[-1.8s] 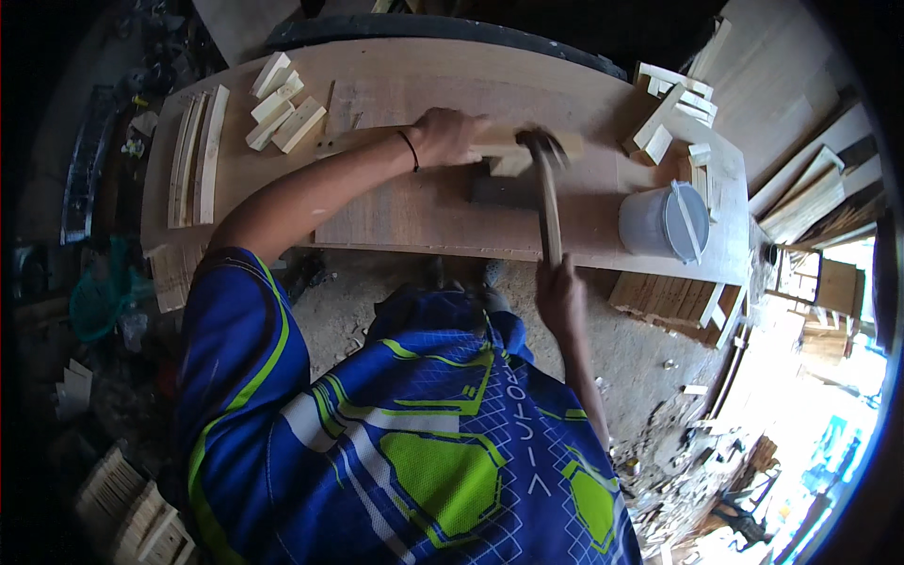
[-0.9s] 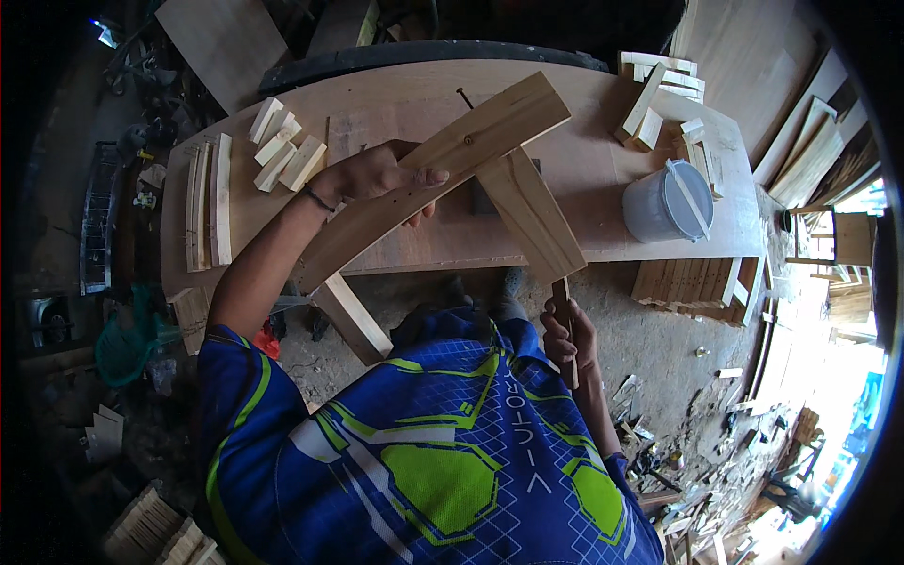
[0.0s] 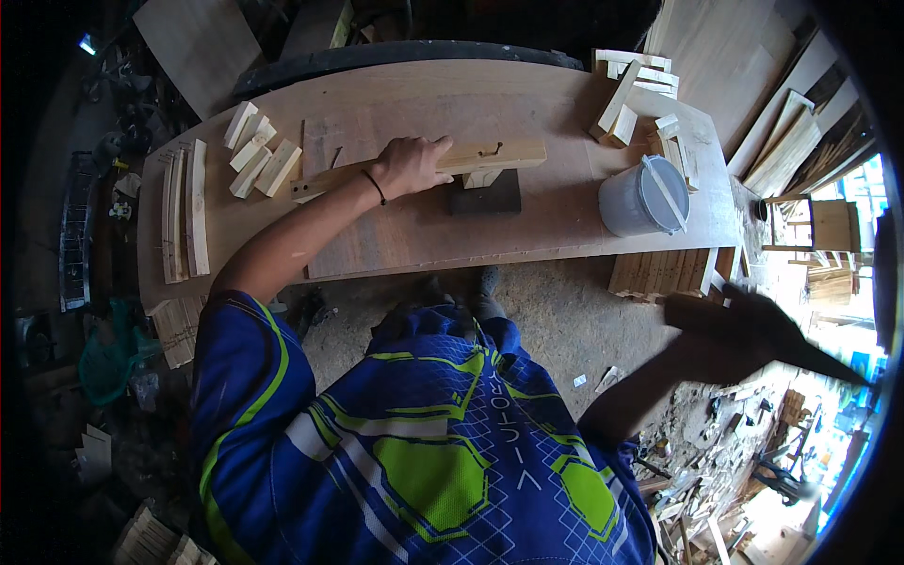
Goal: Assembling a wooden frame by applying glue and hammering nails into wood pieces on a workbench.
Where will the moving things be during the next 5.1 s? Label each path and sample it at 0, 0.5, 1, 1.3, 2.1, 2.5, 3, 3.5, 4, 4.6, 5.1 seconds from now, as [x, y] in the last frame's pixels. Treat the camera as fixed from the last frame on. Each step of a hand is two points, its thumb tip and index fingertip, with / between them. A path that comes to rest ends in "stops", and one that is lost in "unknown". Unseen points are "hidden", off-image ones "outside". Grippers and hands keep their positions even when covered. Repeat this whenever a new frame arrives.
claw hammer with wooden handle: [798, 353] [557, 188] [531, 198] [548, 254] [581, 188] stops
wooden rail with two attached blocks: [420, 165] [426, 160] [422, 160] [433, 156] [521, 174] [527, 176] [520, 177] [508, 177] [501, 178] [490, 170] [488, 175]
flat wooden glue stick: [665, 194] [665, 194] [665, 194] [665, 194] [675, 175] [653, 189] [674, 229] [619, 162] [526, 159] [389, 181] [434, 148]
left hand: [448, 178]/[445, 145] [450, 173]/[449, 137] [449, 171]/[448, 134] [444, 154]/[432, 151] [499, 189]/[486, 162] [499, 194]/[493, 172] [495, 194]/[490, 173] [502, 194]/[497, 173] [508, 197]/[507, 175] [430, 215]/[410, 172] [317, 204]/[301, 192]
right hand: [734, 328]/[750, 309] [568, 268]/[580, 254] [538, 275]/[550, 273] [547, 297]/[556, 302] [672, 200]/[671, 198] [647, 196]/[646, 198] [657, 240]/[652, 237] [600, 207]/[601, 179] [529, 207]/[526, 183] [430, 237]/[421, 205] [477, 208]/[472, 185]

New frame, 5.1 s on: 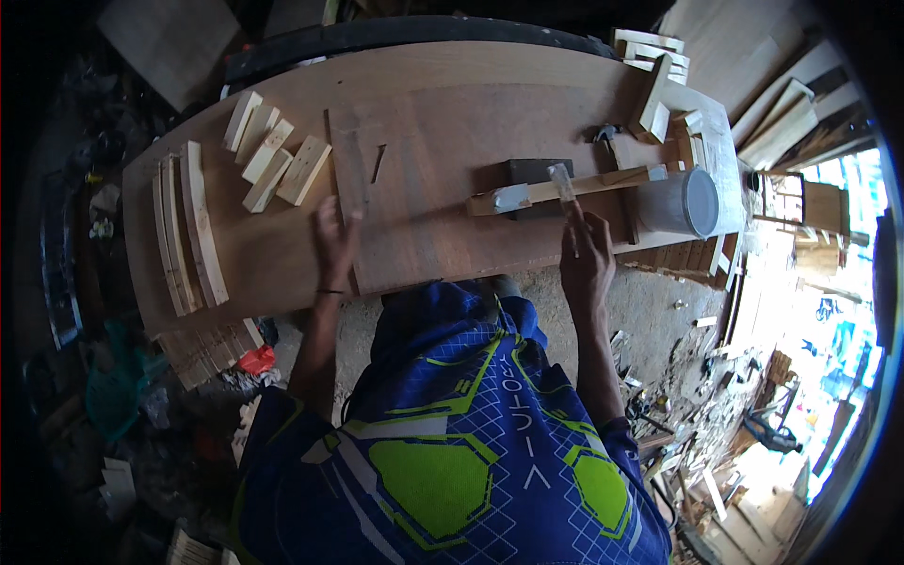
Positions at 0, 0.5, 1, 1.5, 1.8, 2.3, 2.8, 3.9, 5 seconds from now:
wooden rail with two attached blocks: [565, 188] [565, 188] [565, 188] [565, 188] [565, 188] [565, 188] [613, 177] [623, 192] [612, 200]
flat wooden glue stick: [569, 202] [648, 205] [707, 215] [699, 207] stops
curved wooden plank with nails: [202, 225] [205, 213] [201, 240] [389, 111] [669, 161] [717, 158] [667, 147] [630, 147] [629, 145]
left hand: [357, 217]/[331, 202] [229, 277]/[199, 283] [221, 277]/[236, 257] [463, 293]/[405, 224] [622, 275]/[620, 243] [471, 221]/[416, 189] [538, 180]/[521, 160] [553, 176]/[531, 148] [553, 178]/[535, 154]
right hand: [564, 234]/[563, 213] [643, 228]/[650, 213] [708, 225]/[711, 220] [697, 174]/[702, 167] [702, 173]/[666, 148] [750, 150]/[741, 122] [680, 161]/[678, 138] [617, 160]/[601, 140] [612, 203]/[623, 181]

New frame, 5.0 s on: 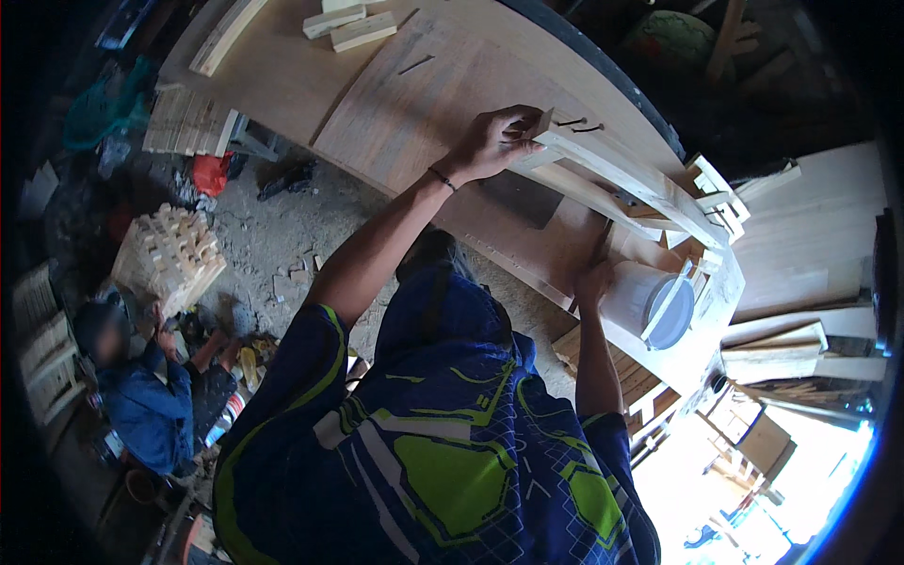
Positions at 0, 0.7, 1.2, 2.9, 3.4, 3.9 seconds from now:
claw hammer with wooden handle: [605, 243] [686, 262] [620, 207] [705, 559] [766, 530] [625, 227]
wooden rail with two attached blocks: [582, 191] [599, 190] [594, 183] [594, 185] [602, 189] [613, 186]
curved wooden plank with nails: [636, 177] [634, 174] [641, 179] [644, 178] [647, 181] [658, 152]
left hand: [542, 149]/[542, 122] [540, 148]/[542, 122] [540, 147]/[542, 123] [549, 151]/[553, 128] [544, 145]/[545, 122] [584, 115]/[578, 97]
right hand: [587, 268]/[610, 257] [594, 298]/[608, 280] [579, 285]/[598, 280] [695, 425]/[685, 447] [724, 404]/[714, 351] [592, 260]/[603, 263]

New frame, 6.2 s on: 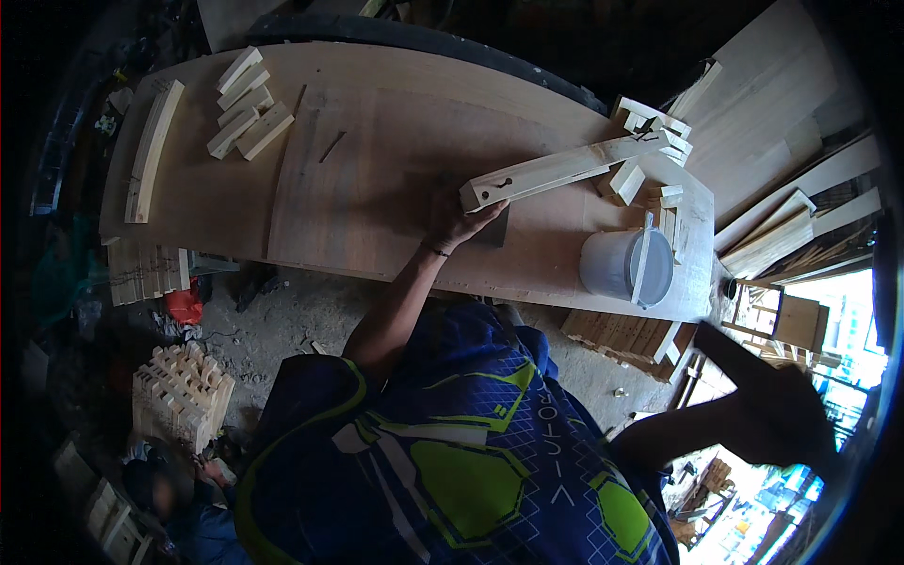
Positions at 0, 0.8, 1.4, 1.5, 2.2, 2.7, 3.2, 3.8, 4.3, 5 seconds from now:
claw hammer with wooden handle: [805, 431] [547, 252] [581, 282] [573, 277] [562, 300] [562, 300] [552, 236] [532, 274] [543, 241] [553, 245]
wooden rail with two attached blocks: [554, 184] [551, 184] [557, 189] [556, 188] [520, 184] [537, 199] [528, 198] [518, 197] [520, 198] [525, 191]
curved wooden plank with nails: [565, 165] [557, 166] [570, 171] [568, 169] [575, 143] [562, 175] [552, 161] [542, 157] stops
left hand: [500, 208]/[488, 190] [508, 207]/[500, 188] [501, 208]/[490, 189] [499, 212]/[491, 194] [447, 222]/[434, 151] [485, 211]/[468, 175] [456, 198]/[441, 173] [451, 193]/[435, 165] [458, 192]/[446, 167] [459, 197]/[442, 171]
right hand: [668, 331]/[685, 318] [583, 326]/[593, 305] [577, 312]/[587, 316] [569, 305]/[577, 310] [563, 151]/[579, 131] [567, 180]/[558, 151] [524, 238]/[554, 232] [517, 293]/[517, 291] [545, 242]/[527, 249] [549, 249]/[537, 253]

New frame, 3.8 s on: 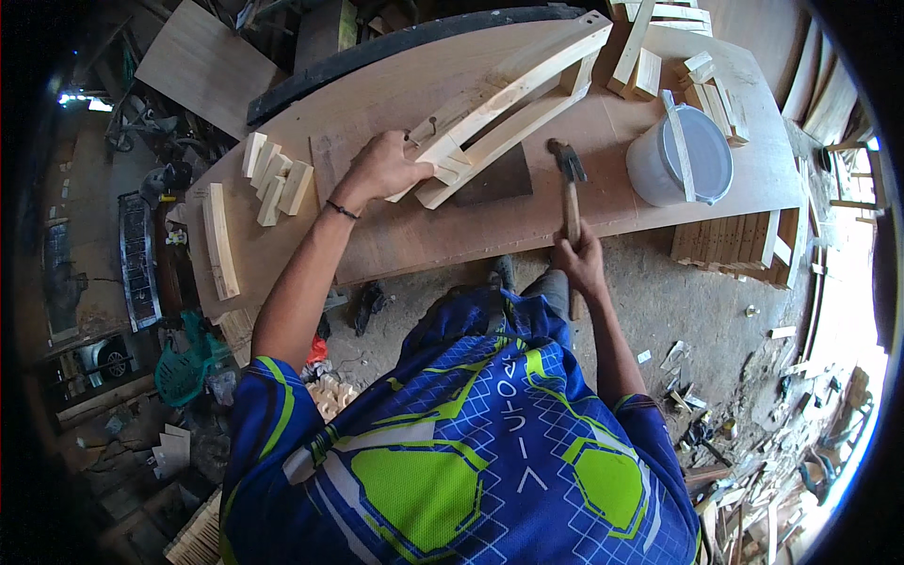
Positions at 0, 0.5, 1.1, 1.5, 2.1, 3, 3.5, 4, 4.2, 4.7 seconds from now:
claw hammer with wooden handle: [571, 209] [557, 171] [572, 171] [516, 194] [486, 233] [868, 281] [847, 206] [805, 125] hidden hidden
wooden rail with two attached blocks: [501, 141] [501, 142] [502, 132] [511, 122] [508, 129] [485, 141] [501, 145] [490, 138] stops
curved wooden plank with nails: [501, 92] [500, 90] [502, 94] [498, 89] [496, 89] [495, 88] [509, 90] [495, 80] stops
left hand: [429, 170]/[413, 152] [432, 167]/[420, 149] [433, 171]/[415, 155] [432, 171]/[415, 157] [428, 170]/[415, 155] [431, 168]/[412, 157] [454, 163]/[436, 150] [438, 163]/[422, 152] [428, 168]/[414, 156] [432, 166]/[413, 153]
right hand: [559, 234]/[561, 232] [561, 171]/[546, 185] [565, 177]/[555, 186] [516, 213]/[522, 224] [466, 243]/[470, 234] [830, 283]/[800, 213] unknown

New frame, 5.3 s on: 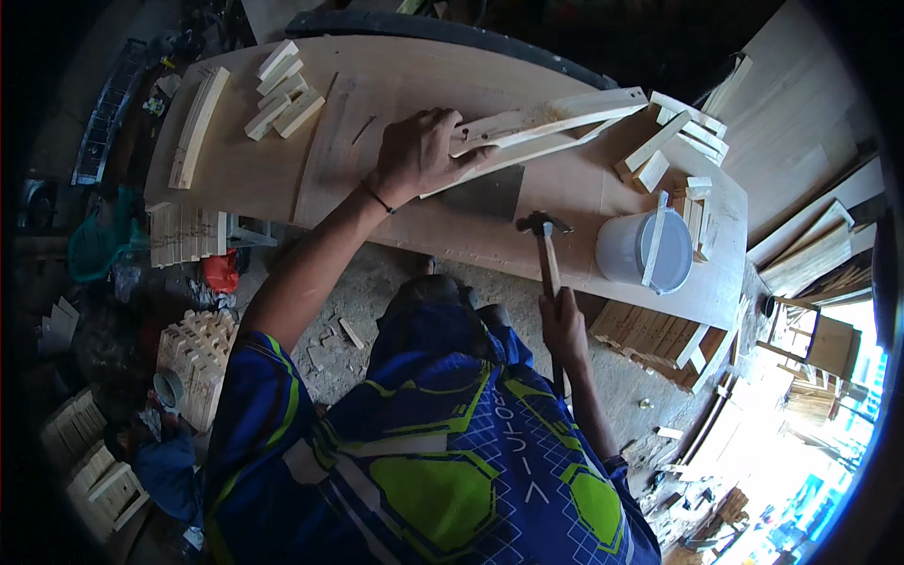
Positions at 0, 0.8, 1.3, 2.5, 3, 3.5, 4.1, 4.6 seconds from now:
claw hammer with wooden handle: [549, 268] [564, 15] [494, 83] [725, 235] [544, 175] [526, 183] [511, 173] [504, 178]
wooden rail with two attached blocks: [516, 154] [538, 165] [524, 154] [509, 162] [502, 158] [492, 160] stops
curved wooden plank with nails: [541, 119] [550, 151] [545, 161] [526, 126] [508, 123] stops
long dark metal nail: [363, 130] [363, 130] [363, 130] [363, 130] [363, 130] [368, 131] [429, 127] [435, 125]
left hand: [480, 158]/[450, 131] [458, 196]/[450, 175] [465, 194]/[457, 172] [391, 104]/[375, 108] [407, 121]/[391, 117] [364, 139]/[357, 136] [416, 132]/[419, 127] [414, 135]/[417, 126]
right hand: [543, 299]/[556, 301] [595, 51]/[586, 25] [521, 89]/[518, 79] [598, 255]/[602, 244] [531, 223]/[545, 229] [516, 222]/[530, 228] [507, 214]/[521, 221] [517, 233]/[527, 225]

